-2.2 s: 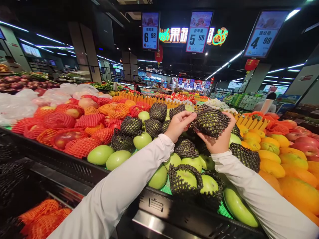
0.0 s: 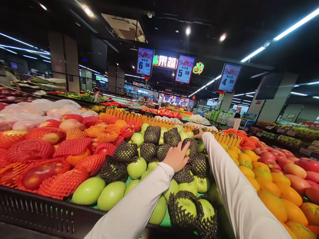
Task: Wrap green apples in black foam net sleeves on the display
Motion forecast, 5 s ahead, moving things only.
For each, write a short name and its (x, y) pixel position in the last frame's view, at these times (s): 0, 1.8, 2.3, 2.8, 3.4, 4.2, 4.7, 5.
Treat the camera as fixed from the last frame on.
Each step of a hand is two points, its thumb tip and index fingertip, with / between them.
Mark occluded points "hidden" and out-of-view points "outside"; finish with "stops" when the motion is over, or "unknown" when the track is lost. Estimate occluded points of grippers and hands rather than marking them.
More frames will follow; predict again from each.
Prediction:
green apple in black foam net: (196, 133) (217, 141) stops
black foam net sleeve: hidden hidden hidden outside (185, 131) (199, 152) (206, 148) (204, 146)
left hand: (188, 157)/(189, 142) outside outside outside (179, 140)/(179, 138) (194, 150)/(194, 146) (203, 155)/(199, 155) (202, 155)/(196, 156)

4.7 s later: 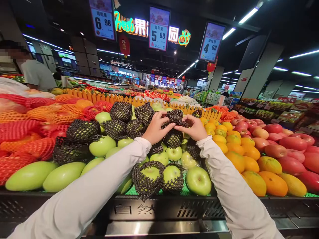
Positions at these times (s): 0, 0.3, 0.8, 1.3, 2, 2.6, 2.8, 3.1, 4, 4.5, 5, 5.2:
black foam net sleeve: (176, 118) (175, 116) (174, 119) (180, 121) (189, 116) (200, 121) (191, 123) (191, 124) (188, 120) (184, 124) (173, 117) (174, 116)
green apple: hidden hidden hidden hidden hidden hidden hidden hidden (172, 122) (172, 128) (156, 108) (159, 111)
left hand: (174, 125)/(170, 126) (174, 125)/(168, 128) (166, 121)/(168, 125) (170, 126)/(169, 125) (171, 121)/(170, 130) (172, 122)/(170, 131) (172, 122)/(171, 131) (173, 124)/(170, 131) (178, 137)/(174, 109) (174, 141)/(177, 115) (164, 117)/(153, 100) (166, 119)/(154, 103)
right hand: (175, 128)/(183, 124) (183, 118)/(188, 117) (185, 125)/(188, 122) (193, 124)/(196, 122) (198, 110)/(185, 112) (198, 123)/(201, 121) (188, 131)/(196, 130) (189, 131)/(198, 129) (176, 134)/(173, 118) (171, 142)/(169, 122) (182, 121)/(184, 121) (195, 110)/(195, 111)

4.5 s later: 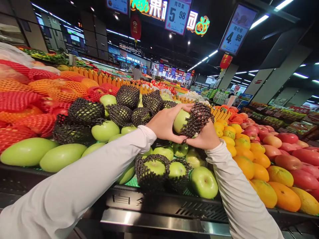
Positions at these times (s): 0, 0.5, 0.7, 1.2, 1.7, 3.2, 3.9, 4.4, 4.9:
black foam net sleeve: (198, 119) (187, 110) (188, 109) (194, 121) (202, 123) (189, 113) (194, 112) (192, 116) (222, 113)
green apple: (183, 121) (169, 97) (171, 101) (182, 109) (185, 118) (189, 117) (193, 112) (191, 116) (228, 110)
left hand: (184, 136)/(192, 108) (178, 108)/(166, 87) (180, 111)/(167, 91) (182, 119)/(178, 101) (186, 130)/(188, 108) (179, 103)/(174, 106) (184, 129)/(192, 97) (192, 132)/(193, 97) (182, 130)/(182, 121)
right hand: (180, 137)/(181, 115) (199, 115)/(199, 116) (216, 105)/(213, 106) (202, 116)/(203, 117) (226, 104)/(213, 115) (180, 126)/(198, 104) (189, 119)/(202, 102) (180, 134)/(200, 101) (217, 107)/(228, 109)

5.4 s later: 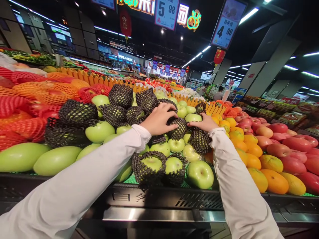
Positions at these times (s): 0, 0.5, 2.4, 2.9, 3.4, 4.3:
right hand: (187, 124)/(197, 115) (187, 124)/(199, 118) (205, 106)/(203, 114) (204, 107)/(203, 114) (204, 107)/(204, 114) (183, 113)/(187, 111)

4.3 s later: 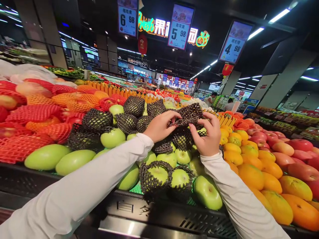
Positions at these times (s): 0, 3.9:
black foam net sleeve: (188, 116) (189, 107)
left hand: (176, 125)/(180, 120) (175, 135)/(180, 117)
right hand: (191, 124)/(195, 123) (182, 109)/(186, 107)

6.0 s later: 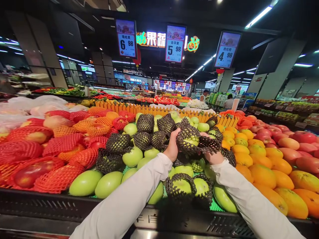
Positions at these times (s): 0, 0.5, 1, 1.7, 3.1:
green apple in black foam net: (188, 139) (189, 140) (192, 137) (204, 134) (203, 134)
left hand: (178, 127)/(186, 130) (180, 127)/(186, 131) (189, 128)/(188, 131) (196, 138)/(193, 137) (198, 143)/(200, 139)

